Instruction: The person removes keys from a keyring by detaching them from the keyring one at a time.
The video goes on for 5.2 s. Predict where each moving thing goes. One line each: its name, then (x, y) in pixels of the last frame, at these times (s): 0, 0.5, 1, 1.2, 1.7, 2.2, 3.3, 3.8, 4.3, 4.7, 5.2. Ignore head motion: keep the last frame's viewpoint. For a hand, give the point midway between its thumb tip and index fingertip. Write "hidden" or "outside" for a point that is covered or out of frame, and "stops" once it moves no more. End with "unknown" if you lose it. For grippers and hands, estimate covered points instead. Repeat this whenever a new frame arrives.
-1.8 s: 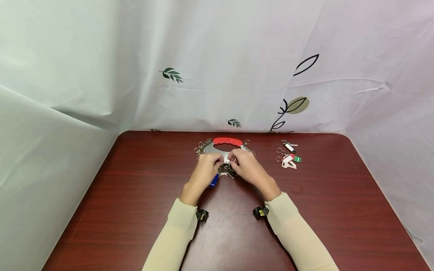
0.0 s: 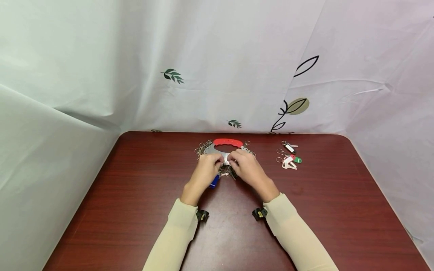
key with black tag: (232, 173) (233, 172) (232, 172) (232, 172) (231, 172) (233, 171) (243, 157) (250, 153) (268, 154) (289, 158) (303, 164)
left hand: (220, 164) (220, 164) (220, 164) (219, 164) (219, 164) (220, 164) (222, 174) (225, 177) (220, 171) (209, 171) (195, 175)
right hand: (227, 161) (228, 160) (227, 162) (224, 162) (225, 163) (227, 160) (242, 147) (251, 144) (268, 145) (290, 150) (305, 159)

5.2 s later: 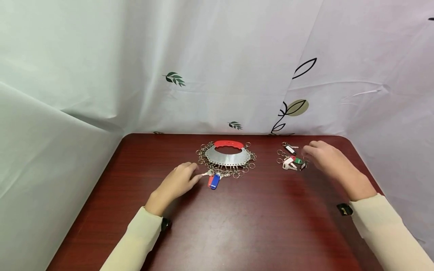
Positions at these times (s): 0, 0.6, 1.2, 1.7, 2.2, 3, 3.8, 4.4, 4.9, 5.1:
key with black tag: (302, 164) (291, 170) hidden hidden hidden (290, 170) stops
left hand: (196, 175) (190, 178) (190, 180) (192, 179) (199, 176) (209, 176) (216, 176) (213, 176) (212, 179) (210, 179)
right hand: (305, 160) (285, 165) (277, 168) (268, 160) (250, 161) (227, 167) (220, 174) (222, 173) stops

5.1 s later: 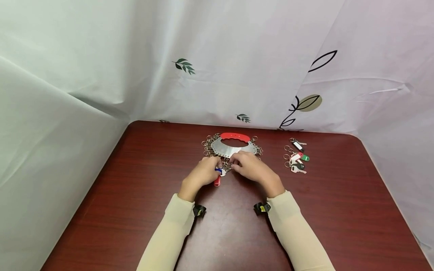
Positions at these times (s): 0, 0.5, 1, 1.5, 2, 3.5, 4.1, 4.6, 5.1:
key with blue tag: (220, 171) (223, 170) (223, 167) (225, 164) (226, 165) (230, 170) (231, 169) (230, 169) (232, 172)
left hand: (215, 172) (217, 169) (220, 163) stops

